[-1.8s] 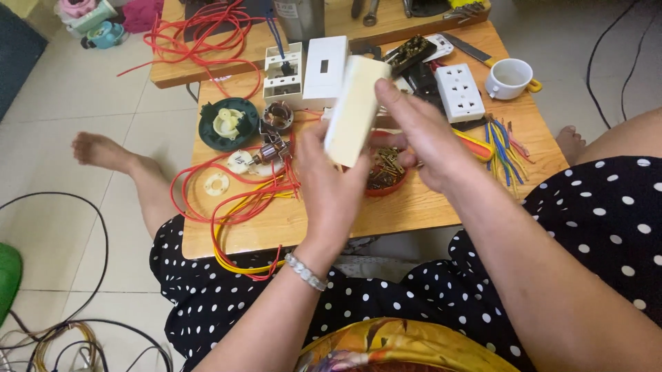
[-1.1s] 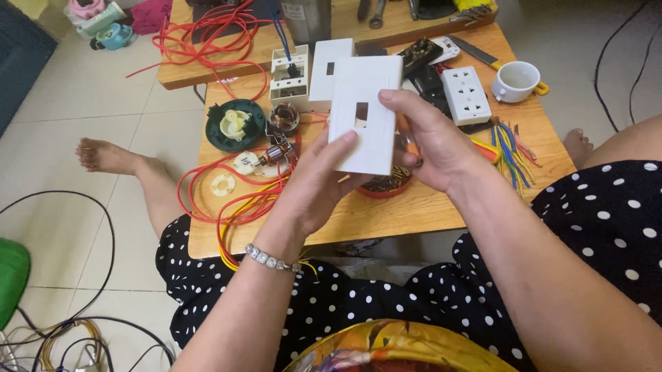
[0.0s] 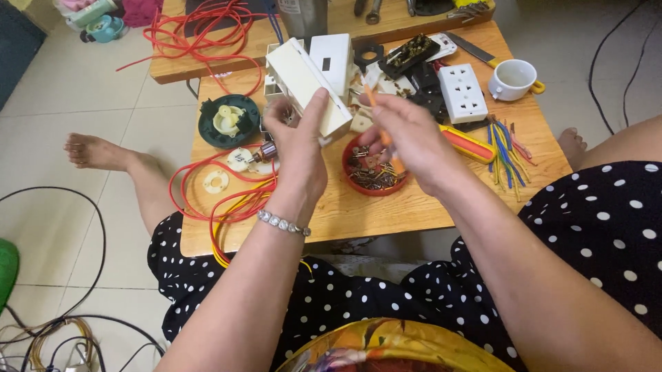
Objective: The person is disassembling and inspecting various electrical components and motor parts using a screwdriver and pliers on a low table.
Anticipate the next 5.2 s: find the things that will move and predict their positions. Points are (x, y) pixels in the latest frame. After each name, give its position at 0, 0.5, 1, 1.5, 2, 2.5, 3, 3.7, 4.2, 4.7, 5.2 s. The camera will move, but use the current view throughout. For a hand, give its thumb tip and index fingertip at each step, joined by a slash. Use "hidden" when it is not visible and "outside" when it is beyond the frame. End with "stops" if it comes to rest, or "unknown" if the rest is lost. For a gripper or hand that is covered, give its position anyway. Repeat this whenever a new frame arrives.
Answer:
white plastic switch box: (307, 91) (294, 89) (298, 95) (307, 95) (302, 102) (326, 107) (322, 104) (331, 112) (329, 116) (321, 109) (331, 113)
white rectangular cover frame: (321, 80) (307, 78) (312, 84) (328, 86) (339, 94) (351, 101) (349, 111) (361, 107) (348, 101) (334, 93) (341, 94)
small orange screwdriver: (384, 132) (372, 155) (374, 159) (377, 158) (375, 162) (382, 147) (383, 147) (384, 150) (392, 142) (394, 119) (387, 123)
left hand: (327, 84)/(288, 96) (326, 88)/(264, 87) (331, 92)/(271, 79) (347, 96)/(277, 98) (336, 94)/(272, 110) (362, 117)/(302, 97) (361, 126)/(298, 81) (370, 135)/(298, 109) (372, 130)/(302, 112) (344, 97)/(298, 101) (353, 103)/(302, 101)
right hand: (375, 107)/(365, 98) (364, 135)/(349, 108) (360, 136)/(348, 110) (370, 135)/(362, 110) (365, 138)/(356, 114) (370, 112)/(357, 84) (372, 115)/(358, 90) (378, 117)/(372, 92) (381, 108)/(375, 92) (357, 122)/(365, 114) (356, 126)/(361, 116)

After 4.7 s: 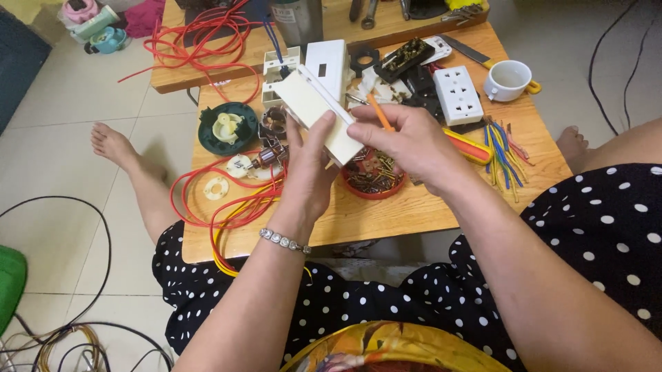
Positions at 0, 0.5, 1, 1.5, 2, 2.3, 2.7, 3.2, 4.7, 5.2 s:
white rectangular cover frame: (328, 100) (335, 101) (350, 95) (380, 79) (406, 72) (408, 68) (386, 49) (372, 38) stops
small orange screwdriver: (387, 124) (381, 128) (394, 115) (429, 105) (437, 108) (441, 94) (423, 74) (420, 77) (380, 65) (380, 108)
left hand: (336, 104)/(294, 109) (345, 110)/(297, 108) (333, 113)/(311, 104) (272, 118)/(314, 108) (278, 128)/(309, 120) (286, 121)/(311, 121) (295, 117)/(319, 109) (295, 112)/(322, 117) (292, 108)/(316, 106) (306, 105)/(311, 106)
right hand: (351, 128)/(359, 120) (350, 132)/(356, 122) (371, 113)/(370, 118) (407, 89)/(402, 94) (410, 103)/(424, 91) (417, 87)/(429, 79) (402, 63)/(409, 57) (397, 92)/(405, 80) (358, 70)/(363, 64) (378, 118)/(380, 94)

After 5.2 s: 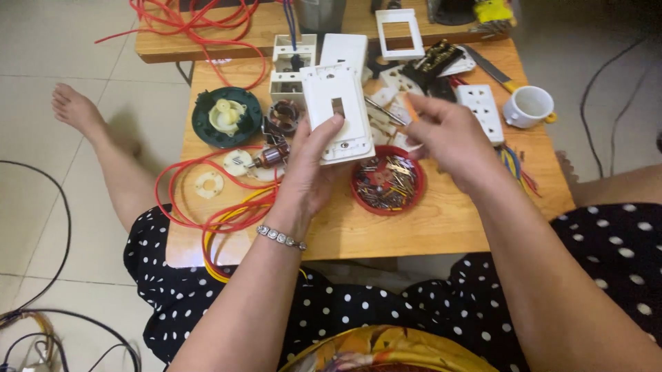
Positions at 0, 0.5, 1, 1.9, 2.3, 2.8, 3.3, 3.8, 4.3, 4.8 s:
white plastic switch box: (337, 113) (347, 141) (348, 145) (349, 150) (348, 153) (348, 149) (349, 152) (353, 150) (349, 151) (354, 148)
small orange screwdriver: (413, 114) (398, 142) (400, 152) (401, 165) (397, 168) (398, 165) (398, 168) (399, 169) (402, 169) (394, 165)
left hand: (346, 107)/(341, 103) (370, 156)/(331, 122) (370, 163)/(332, 124) (360, 177)/(339, 132) (357, 179)/(337, 135) (360, 175)/(339, 137) (358, 175)/(339, 134) (360, 177)/(342, 134) (360, 179)/(337, 135) (369, 173)/(339, 136)
right hand: (411, 125)/(413, 98) (409, 153)/(399, 128) (410, 162)/(400, 140) (412, 177)/(401, 157) (404, 185)/(395, 165) (411, 176)/(395, 171) (412, 186)/(400, 167) (407, 182)/(398, 175) (406, 188)/(396, 166) (397, 181)/(387, 159)

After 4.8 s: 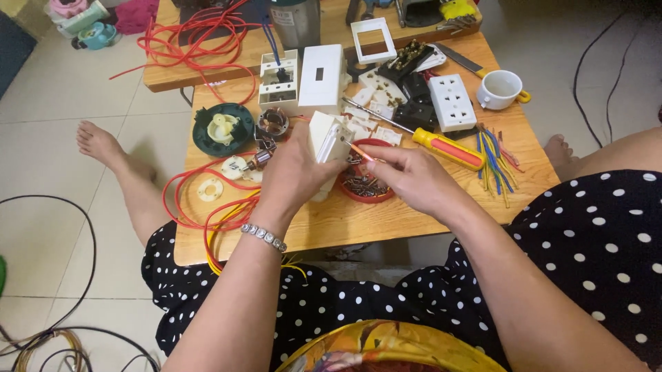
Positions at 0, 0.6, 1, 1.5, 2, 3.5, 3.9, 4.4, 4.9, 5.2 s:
right hand: (370, 170)/(361, 153) (382, 172)/(372, 154) (382, 172)/(379, 155) (382, 164)/(378, 156) (385, 165)/(378, 158) (380, 176)/(378, 159) (377, 175)/(379, 159) (380, 162)/(375, 160) (382, 171)/(378, 163) (382, 159)/(378, 172)

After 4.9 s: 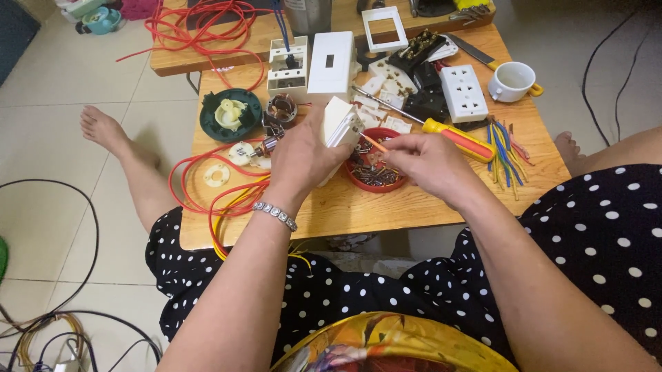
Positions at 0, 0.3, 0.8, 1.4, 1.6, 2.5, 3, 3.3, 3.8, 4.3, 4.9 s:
white plastic switch box: (339, 127) (340, 128) (340, 128) (349, 135) (352, 134) (354, 135) (334, 125) (331, 119) (341, 119) stops
small orange screwdriver: (380, 147) (380, 146) (382, 145) (403, 139) (399, 139) (401, 139) (392, 133) (380, 136) (389, 139) (382, 142) (379, 143)
left hand: (346, 148)/(328, 122) (347, 148)/(328, 122) (349, 149)/(329, 122) (354, 155)/(339, 126) (351, 157)/(342, 118) (351, 160)/(342, 120) (341, 145)/(319, 106) (338, 139)/(319, 110) (349, 146)/(330, 117) stops
right hand: (390, 161)/(386, 153) (390, 149)/(386, 162) (392, 156)/(385, 154) (377, 141)/(375, 148) (373, 145)/(373, 149) (374, 147)/(374, 147) (384, 150)/(386, 123) (389, 149)/(376, 130) (400, 153)/(385, 139) (399, 155)/(384, 147) (394, 153)/(383, 145)

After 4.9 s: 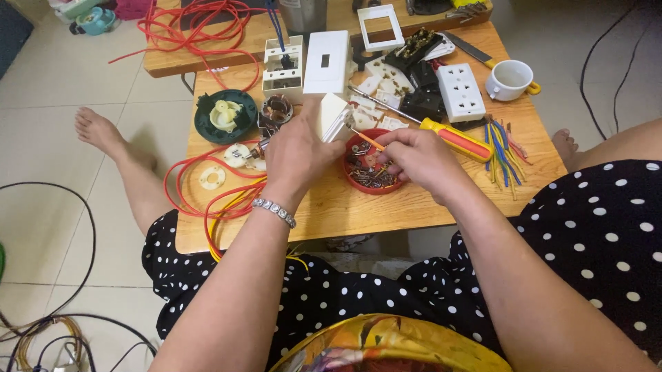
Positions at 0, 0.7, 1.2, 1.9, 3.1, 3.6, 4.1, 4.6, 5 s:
right hand: (390, 153)/(378, 145) (378, 163)/(379, 148) (385, 145)/(382, 158) (379, 153)/(378, 145) (378, 150)/(378, 142) (378, 147)/(371, 152) (373, 151)/(374, 146) stops

